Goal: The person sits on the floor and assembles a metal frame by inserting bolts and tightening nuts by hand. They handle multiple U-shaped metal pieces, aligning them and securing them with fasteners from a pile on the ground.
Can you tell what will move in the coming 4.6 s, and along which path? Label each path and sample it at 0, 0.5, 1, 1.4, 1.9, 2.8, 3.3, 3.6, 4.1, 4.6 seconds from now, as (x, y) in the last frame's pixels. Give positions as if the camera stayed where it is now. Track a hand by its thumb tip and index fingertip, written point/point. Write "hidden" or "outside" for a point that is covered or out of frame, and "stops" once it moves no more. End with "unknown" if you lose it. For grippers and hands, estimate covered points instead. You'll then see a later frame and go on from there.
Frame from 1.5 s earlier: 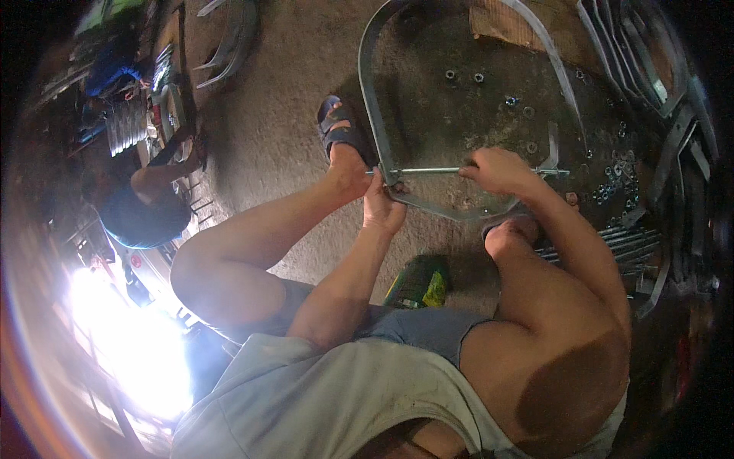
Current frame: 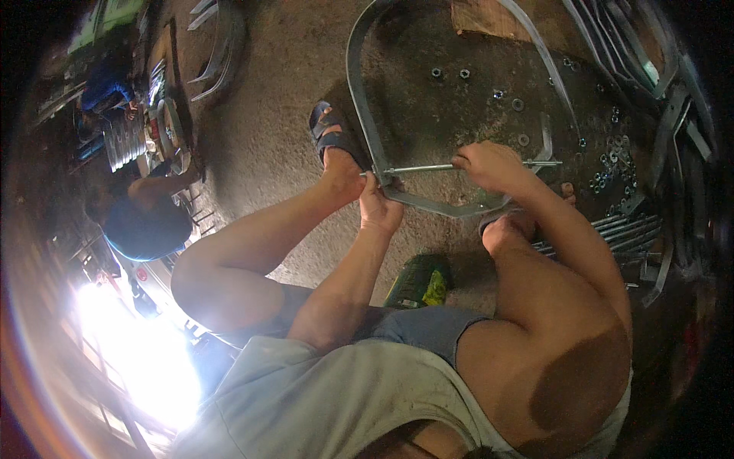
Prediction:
U-shaped curved metal strap: (362, 23) outside outside outside outside outside outside outside outside outside
long threaded steel rod: (450, 166) (460, 158) (458, 151) (462, 150) (463, 154) (465, 153) (468, 151) (440, 157) (456, 158) (468, 158)
angled flat metal bracket: (459, 211) (455, 208) (484, 207) (493, 205) (492, 207) (487, 217) (494, 217) (491, 219) stops
left hand: (367, 170)/(380, 169) (387, 179)/(381, 175) (528, 142)/(517, 113) (538, 143)/(526, 122) (542, 148)/(528, 132) (541, 135)/(530, 123) (557, 119)/(539, 113) (545, 116)/(528, 111) (538, 128)/(522, 120) (541, 143)/(527, 129)
right hand: (458, 165)/(466, 158) (455, 161)/(463, 158) (571, 139)/(579, 129) (540, 147)/(563, 127) (540, 148)/(564, 131) (539, 170)/(552, 156) (542, 178)/(563, 154) (541, 181)/(557, 153) (537, 181)/(550, 156) (533, 177)/(535, 153)

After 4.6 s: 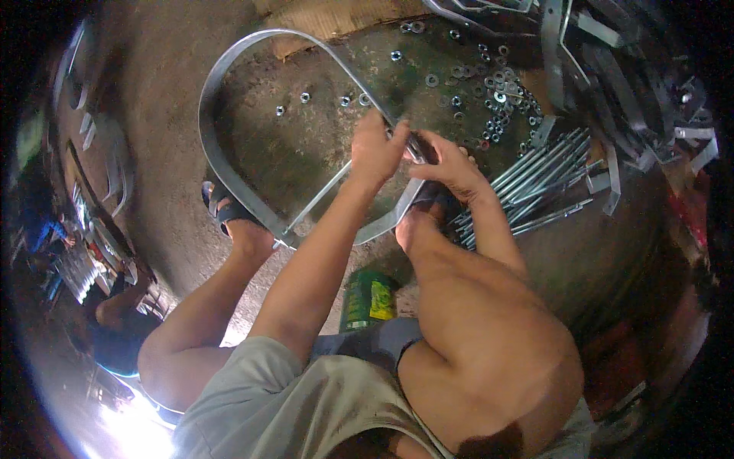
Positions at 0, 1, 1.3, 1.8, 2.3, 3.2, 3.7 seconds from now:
U-shaped curved metal strap: (239, 47) (259, 37) (269, 34) (260, 36) (262, 33) (194, 164) (212, 56)
long threaded steel rod: (342, 173) (369, 160) (375, 163) (386, 163) (368, 146) (332, 185) (334, 184)
angled flat metal bracket: (388, 223) (380, 236) (385, 238) (384, 242) (383, 237) (380, 229) (393, 234)
left hand: (406, 124)/(390, 115) (345, 72)/(359, 86) (358, 75)/(370, 91) (346, 74)/(361, 89) (365, 93)/(363, 95) (397, 140)/(391, 127) (420, 175)/(392, 119)
right hand: (410, 162)/(407, 134) (387, 163)/(395, 152) (396, 170)/(401, 150) (391, 181)/(396, 145) (401, 162)/(401, 139) (425, 146)/(421, 128) (425, 149)/(429, 146)

